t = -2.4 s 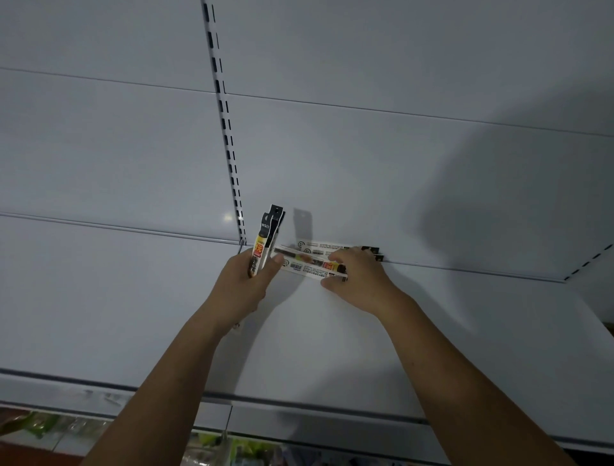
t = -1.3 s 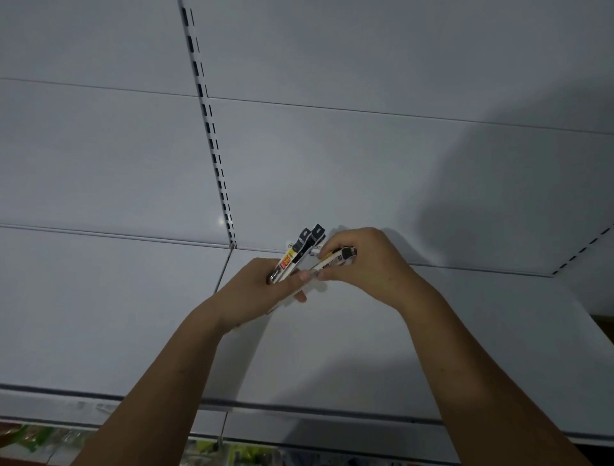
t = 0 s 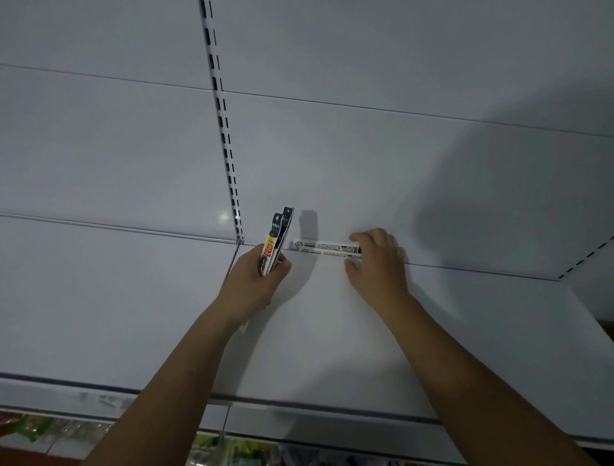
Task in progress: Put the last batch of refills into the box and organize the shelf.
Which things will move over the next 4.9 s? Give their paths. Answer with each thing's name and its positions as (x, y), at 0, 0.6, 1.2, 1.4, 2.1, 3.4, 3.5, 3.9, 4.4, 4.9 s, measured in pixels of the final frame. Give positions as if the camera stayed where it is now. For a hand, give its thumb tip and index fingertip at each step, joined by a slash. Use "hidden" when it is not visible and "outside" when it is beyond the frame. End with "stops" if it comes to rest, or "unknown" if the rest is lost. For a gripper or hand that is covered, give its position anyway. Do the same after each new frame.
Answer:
bundle of pen refill packets: (270, 254) (296, 245) (296, 245) (298, 250) (310, 263) outside outside hidden hidden outside
small bunch of pen refill packets: (334, 249) (339, 250) (341, 250) (342, 257) (341, 280) outside outside outside outside outside
left hand: (285, 260)/(280, 266) (302, 254)/(297, 242) (301, 257)/(296, 246) (302, 263)/(301, 258) (312, 280)/(299, 284) outside outside unknown
right hand: (349, 262)/(351, 242) (359, 266)/(367, 253) (373, 249)/(366, 248) (375, 248)/(369, 248) (349, 287)/(359, 282) outside outside outside outside outside

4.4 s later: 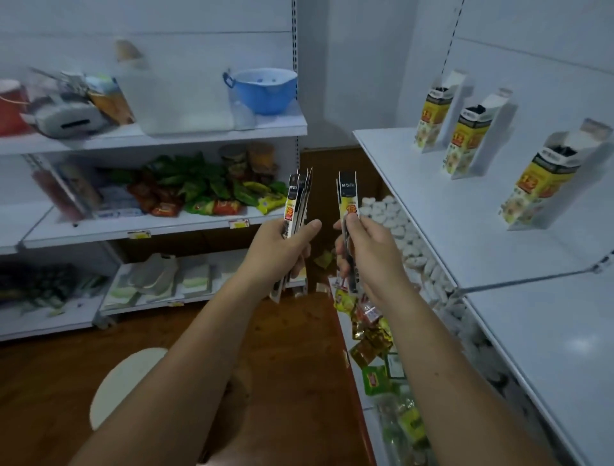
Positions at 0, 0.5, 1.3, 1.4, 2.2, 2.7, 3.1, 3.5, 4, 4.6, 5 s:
bundle of pen refill packets: (293, 219) (301, 143) (386, 99) (393, 95) (425, 97) stops
small bunch of pen refill packets: (349, 229) (334, 148) (422, 85) (440, 69) (455, 62) (458, 51) (457, 55) (457, 63) (447, 70) (443, 92) (442, 93)
left hand: (319, 222)/(307, 245) (317, 142)/(309, 162) (396, 106)/(390, 110) (404, 103)/(402, 101) (430, 106)/(434, 100) (431, 107)/(433, 97) (430, 107)/(431, 97) (429, 107)/(431, 97) (429, 108)/(432, 99) (429, 108)/(431, 97) (429, 107)/(432, 94)
right hand: (352, 214)/(333, 229) (336, 136)/(324, 147) (422, 82)/(416, 83) (439, 68)/(432, 70) (454, 62)/(451, 64) (460, 51)/(455, 47) (457, 56)/(453, 55) (457, 63)/(453, 63) (455, 58)/(454, 60) (445, 87)/(441, 95) (447, 87)/(442, 91)

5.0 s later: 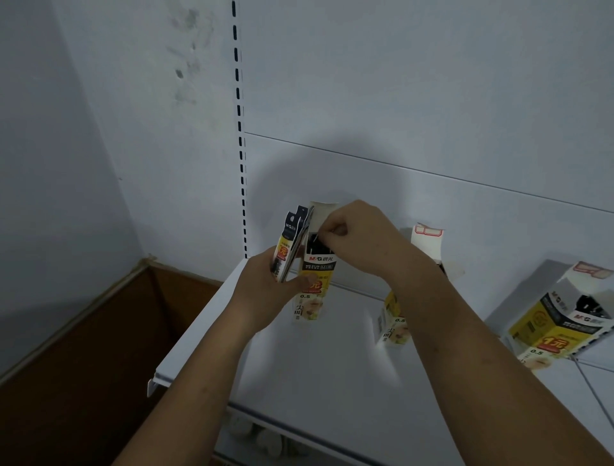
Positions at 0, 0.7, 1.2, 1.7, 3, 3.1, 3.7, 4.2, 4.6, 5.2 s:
bundle of pen refill packets: (286, 254) (257, 263) (260, 264) (272, 249) (283, 253) stops
small bunch of pen refill packets: hidden (282, 265) (308, 266) (368, 181) (343, 197) (353, 185) (348, 193) (350, 193) (344, 204) (331, 231)
left hand: (314, 272)/(308, 251) (273, 260)/(284, 273) (280, 262)/(294, 269) (308, 269)/(292, 244) (310, 270)/(299, 254) stops
right hand: (324, 232)/(314, 238) (300, 248)/(302, 249) (317, 248)/(312, 254) (370, 166)/(369, 169) (343, 188)/(341, 187) (354, 175)/(351, 174) (347, 187)/(345, 186) (349, 187)/(346, 185) (344, 198)/(342, 194) (323, 228)/(327, 226)

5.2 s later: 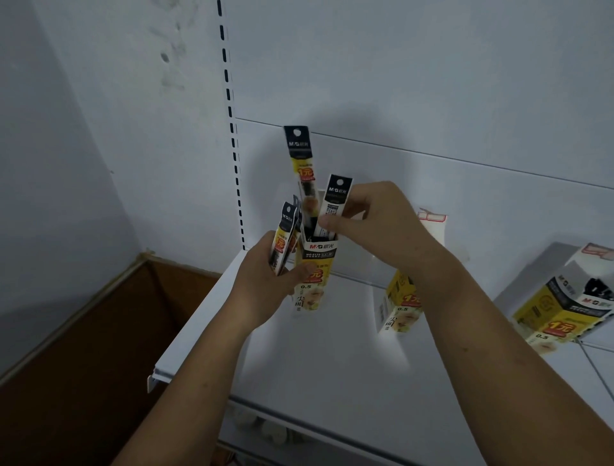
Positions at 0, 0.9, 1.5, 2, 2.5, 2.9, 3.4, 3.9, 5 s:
bundle of pen refill packets: (283, 246) (283, 246) (284, 247) (278, 243) (269, 236) (271, 237) (270, 225) (263, 234) (281, 244)
small bunch of pen refill packets: (329, 219) (315, 233) (316, 232) (315, 227) hidden hidden hidden hidden hidden
single pen refill packet: (306, 184) (269, 189) hidden hidden hidden hidden hidden hidden hidden
small bunch of pen refill packets: hidden hidden hidden hidden hidden (294, 220) (329, 207) (364, 162) (335, 198)
left hand: (312, 259)/(301, 244) (311, 261)/(301, 244) (312, 263)/(303, 245) (303, 256)/(293, 240) (285, 233)/(286, 249) (294, 228)/(290, 259) (306, 227)/(301, 236) (301, 244)/(287, 222) (309, 257)/(303, 235)
right hand: (320, 216)/(324, 214) (321, 224)/(319, 227) (329, 226)/(313, 237) (334, 216)/(319, 221) (303, 211)/(301, 215) (293, 205)/(294, 224) (335, 181)/(325, 184) (364, 145)/(359, 139) (329, 187)/(324, 183)

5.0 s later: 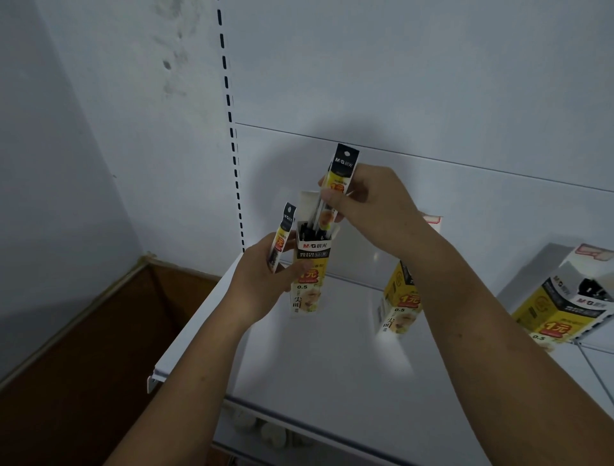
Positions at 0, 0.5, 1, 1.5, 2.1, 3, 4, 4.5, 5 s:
small bunch of pen refill packets: (331, 200) (328, 200) (360, 162) (331, 200) (350, 178) (324, 223) hidden hidden hidden
single pen refill packet: hidden hidden hidden hidden hidden (324, 180) (315, 204) (332, 208) (301, 182)
right hand: (326, 189)/(320, 185) (324, 192)/(320, 187) (357, 154)/(353, 148) (326, 193)/(322, 190) (352, 169)/(343, 159) (315, 226)/(316, 208) (314, 223)/(323, 212) (320, 220)/(337, 219) (312, 236)/(315, 220)

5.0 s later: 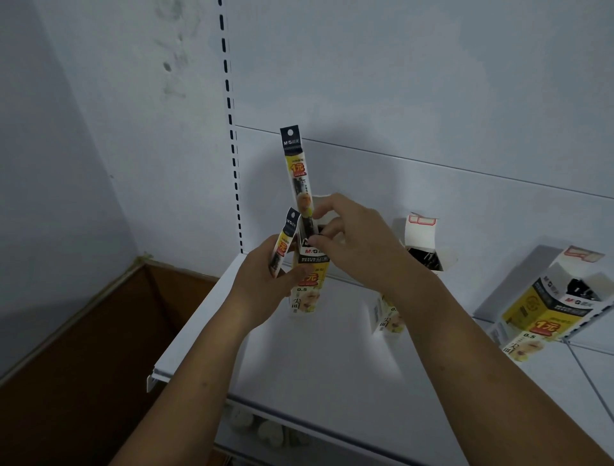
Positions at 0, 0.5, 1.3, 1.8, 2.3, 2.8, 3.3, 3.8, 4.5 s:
bundle of pen refill packets: (282, 249) (283, 251) (281, 250) (281, 250) (282, 249) (280, 249) (285, 225) (321, 201) (363, 164)
single pen refill packet: (300, 184) (302, 185) (328, 200) (320, 211) (314, 236) (313, 234) hidden hidden hidden
left hand: (306, 263)/(301, 242) (308, 265)/(302, 244) (307, 264)/(302, 242) (306, 264)/(301, 244) (307, 264)/(301, 243) (295, 251)/(302, 245) (297, 224)/(297, 226) (308, 213)/(310, 219) (309, 256)/(290, 219)
right hand: (311, 237)/(314, 221) (296, 190)/(301, 181) (324, 208)/(326, 206) (323, 196)/(327, 202) (314, 225)/(308, 228) (319, 211)/(314, 229) (295, 210)/(296, 213) (337, 175)/(337, 186) (363, 161)/(357, 168)

